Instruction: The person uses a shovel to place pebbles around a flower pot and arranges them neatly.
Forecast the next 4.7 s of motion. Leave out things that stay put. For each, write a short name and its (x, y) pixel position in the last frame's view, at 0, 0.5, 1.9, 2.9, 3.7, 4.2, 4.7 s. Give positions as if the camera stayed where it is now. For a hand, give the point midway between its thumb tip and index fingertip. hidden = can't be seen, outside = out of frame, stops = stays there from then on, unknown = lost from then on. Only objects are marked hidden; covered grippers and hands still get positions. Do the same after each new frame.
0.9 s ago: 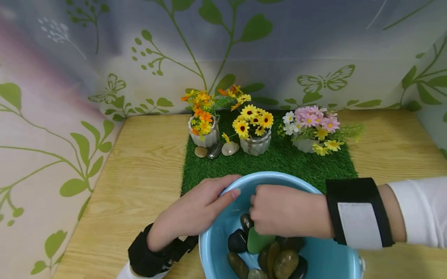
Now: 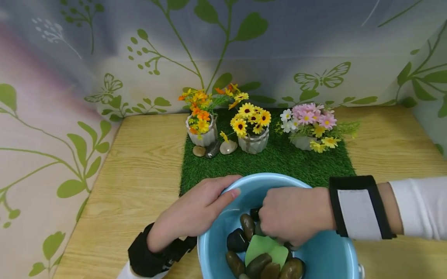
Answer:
light green shovel with wooden handle: (267, 251) (269, 255) (263, 244) (286, 157) (262, 161) (259, 163) (254, 162)
long tan-brown pebble: (271, 271) (274, 273) (248, 256) (275, 158) (254, 158) (251, 159) (245, 158)
right hand: (280, 233) (275, 241) (284, 216) (307, 156) (275, 170) (272, 172) (269, 169)

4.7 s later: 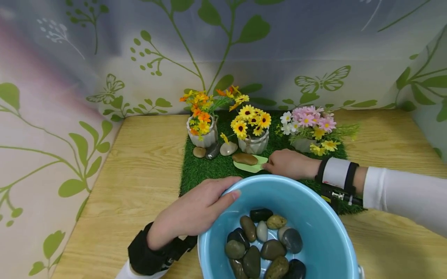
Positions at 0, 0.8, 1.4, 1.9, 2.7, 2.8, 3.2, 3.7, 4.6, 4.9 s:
light green shovel with wooden handle: (254, 164) (270, 166) (288, 156) (281, 199) (246, 217) (244, 217) (244, 225) (244, 233) (251, 258) (257, 260)
black triangular pebble: (237, 236) (237, 236) (237, 236) (237, 236) (237, 236) (237, 236) (237, 236) (235, 244) (235, 274) (234, 276)
right hand: (269, 170) (286, 168) (310, 160) (309, 192) (272, 212) (271, 213) unknown

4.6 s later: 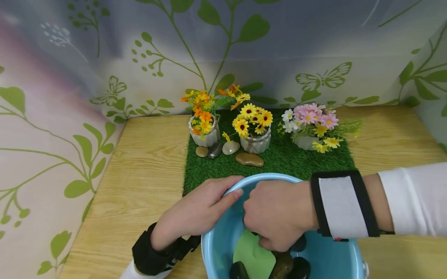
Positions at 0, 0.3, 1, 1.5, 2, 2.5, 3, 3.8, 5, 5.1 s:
light green shovel with wooden handle: (254, 255) (261, 258) (263, 257) (260, 250) (263, 232) (279, 156) (287, 157) (288, 161) (285, 170) (285, 187)
black triangular pebble: (239, 271) (238, 273) (232, 271) (255, 258) (263, 236) (278, 156) (285, 156) (267, 156) stops
right hand: (263, 232) (272, 234) (282, 235) (288, 229) (295, 212) (303, 156) (308, 160) (303, 165) (318, 166) (316, 179)

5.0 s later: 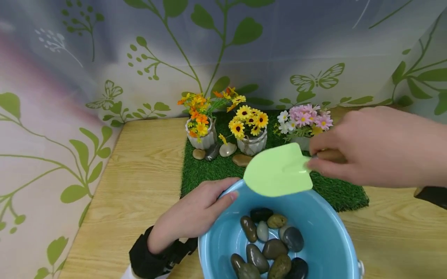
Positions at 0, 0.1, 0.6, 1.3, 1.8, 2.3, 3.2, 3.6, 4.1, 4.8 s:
light green shovel with wooden handle: (280, 171) (280, 187) (269, 222) (259, 236) (259, 236) (257, 246) (265, 265) (271, 265) (270, 264) (265, 261)
flat gray-brown pebble: (256, 257) (256, 257) (256, 257) (256, 257) (256, 257) (255, 265) (253, 278) (259, 278) (258, 278) (248, 275)
right hand: (312, 167) (311, 179) (283, 208) (276, 220) (276, 223) (268, 227) (272, 241) (277, 240) (285, 240) (287, 241)

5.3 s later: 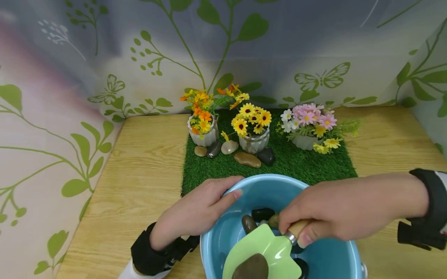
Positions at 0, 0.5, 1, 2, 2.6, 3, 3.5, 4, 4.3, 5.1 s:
light green shovel with wooden handle: (264, 256) (289, 153) (301, 146) (296, 152) (302, 156) (305, 153) (294, 205) (268, 212) (258, 210) (256, 243)
flat gray-brown pebble: (251, 268) (281, 151) (296, 141) (285, 148) (276, 148) stops
pale gray-white oval pebble: (263, 230) (263, 230) (263, 230) (263, 230) (263, 230) (263, 230) (263, 230) (263, 230) (263, 230) (239, 262)
right hand: (297, 235) (317, 153) (323, 150) (308, 158) (317, 162) (325, 155) (322, 195) (293, 208) (280, 211) (270, 223)

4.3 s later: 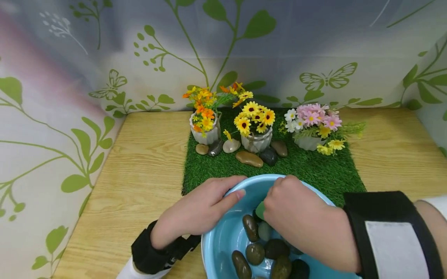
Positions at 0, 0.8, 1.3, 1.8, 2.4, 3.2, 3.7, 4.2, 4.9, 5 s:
light green shovel with wooden handle: (261, 210) (257, 243) (256, 244) (255, 248) (265, 260) (270, 257) (275, 253) (277, 240) (292, 162) (294, 155)
pale gray-white oval pebble: (265, 231) (241, 262) (241, 262) (247, 267) (259, 275) (262, 273) (266, 271) (267, 254) (280, 164) (282, 155)
right hand: (283, 212) (272, 224) (272, 223) (272, 230) (281, 238) (294, 233) (308, 227) (314, 219) (323, 164) (320, 157)

